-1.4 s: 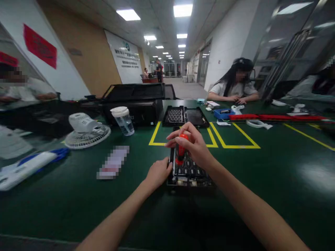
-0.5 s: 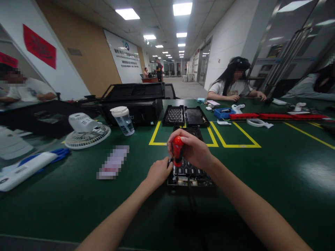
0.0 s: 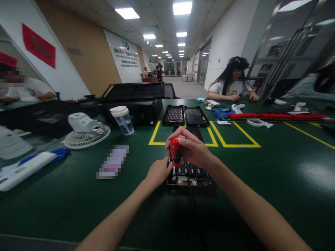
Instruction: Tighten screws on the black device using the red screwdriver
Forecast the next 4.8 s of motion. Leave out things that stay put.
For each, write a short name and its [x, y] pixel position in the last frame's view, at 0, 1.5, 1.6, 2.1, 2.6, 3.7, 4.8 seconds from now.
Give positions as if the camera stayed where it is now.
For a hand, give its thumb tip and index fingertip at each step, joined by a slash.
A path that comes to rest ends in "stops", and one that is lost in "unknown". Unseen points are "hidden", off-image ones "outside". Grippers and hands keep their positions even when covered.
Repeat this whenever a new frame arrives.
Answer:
right hand: [179, 140]/[174, 140] [178, 140]/[180, 140] [178, 140]/[181, 140] [176, 141]/[182, 142] [176, 141]/[183, 143] [176, 140]/[176, 141] [179, 142]/[170, 144]

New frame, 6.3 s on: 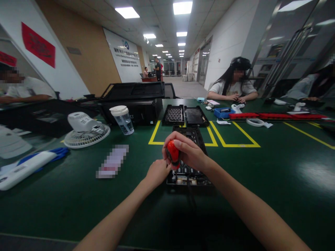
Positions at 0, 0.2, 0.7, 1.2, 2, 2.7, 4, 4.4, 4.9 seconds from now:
right hand: [174, 142]/[168, 146] [174, 142]/[168, 146] [175, 142]/[167, 147] [174, 144]/[167, 148] [176, 144]/[177, 145] [176, 144]/[178, 145] [174, 146]/[178, 147] [172, 145]/[180, 145] [174, 141]/[187, 144]

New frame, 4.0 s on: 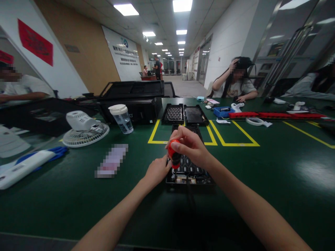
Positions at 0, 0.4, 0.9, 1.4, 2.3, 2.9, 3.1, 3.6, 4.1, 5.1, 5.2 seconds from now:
red and black screwdriver: [175, 155] [176, 154] [179, 152] [181, 151] [183, 151] [181, 153] [178, 153] [177, 152] [177, 152] stops
right hand: [173, 145]/[177, 146] [171, 144]/[179, 144] [173, 139]/[187, 143] [176, 137]/[190, 143] [175, 140]/[172, 143] [182, 138]/[175, 150] [179, 139]/[172, 146] [179, 136]/[171, 144] [178, 138]/[172, 145] [175, 143]/[174, 146] [175, 144]/[175, 147]

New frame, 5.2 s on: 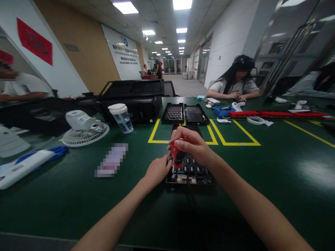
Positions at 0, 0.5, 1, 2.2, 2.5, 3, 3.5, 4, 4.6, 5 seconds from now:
red and black screwdriver: [178, 155] [178, 155] [181, 150] [183, 150] [183, 151] [184, 154] [184, 154] [180, 154] [178, 153] [178, 152]
right hand: [175, 144]/[175, 146] [174, 147]/[180, 147] [177, 136]/[183, 140] [177, 135]/[190, 138] [177, 137]/[184, 137] [180, 141]/[180, 151] [186, 140]/[183, 155] [183, 141]/[175, 151] [180, 139]/[176, 143] [179, 139]/[177, 140]

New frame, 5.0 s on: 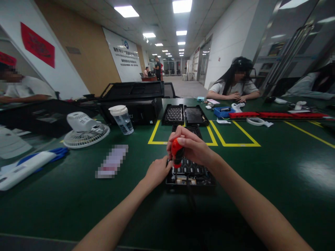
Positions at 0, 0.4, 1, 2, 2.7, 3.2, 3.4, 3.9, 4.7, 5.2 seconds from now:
red and black screwdriver: [177, 153] [177, 153] [177, 154] [179, 153] [180, 155] [177, 154] [176, 156] [175, 156] [162, 177] [163, 167]
right hand: [178, 140]/[177, 141] [177, 141]/[178, 141] [175, 140]/[181, 143] [174, 141]/[185, 144] [175, 145]/[160, 144] [180, 139]/[168, 151] [180, 142]/[167, 150] [178, 144]/[169, 151] [159, 173]/[152, 180] [161, 162]/[158, 164]

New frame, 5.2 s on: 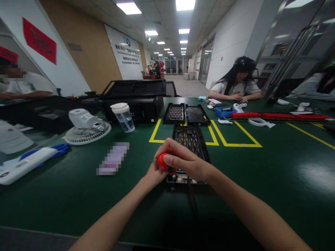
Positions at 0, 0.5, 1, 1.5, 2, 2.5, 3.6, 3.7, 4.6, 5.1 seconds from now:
red and black screwdriver: [166, 165] [171, 157] [174, 153] [177, 150] [179, 151] [181, 150] [184, 152] [183, 152] [181, 148] [181, 147]
right hand: [164, 159]/[160, 161] [167, 151]/[168, 153] [171, 145]/[172, 146] [174, 138]/[178, 141] [174, 138]/[182, 143] [177, 135]/[186, 139] [186, 137]/[179, 148] [186, 138]/[178, 145] [184, 132]/[183, 134] [181, 132]/[182, 133]

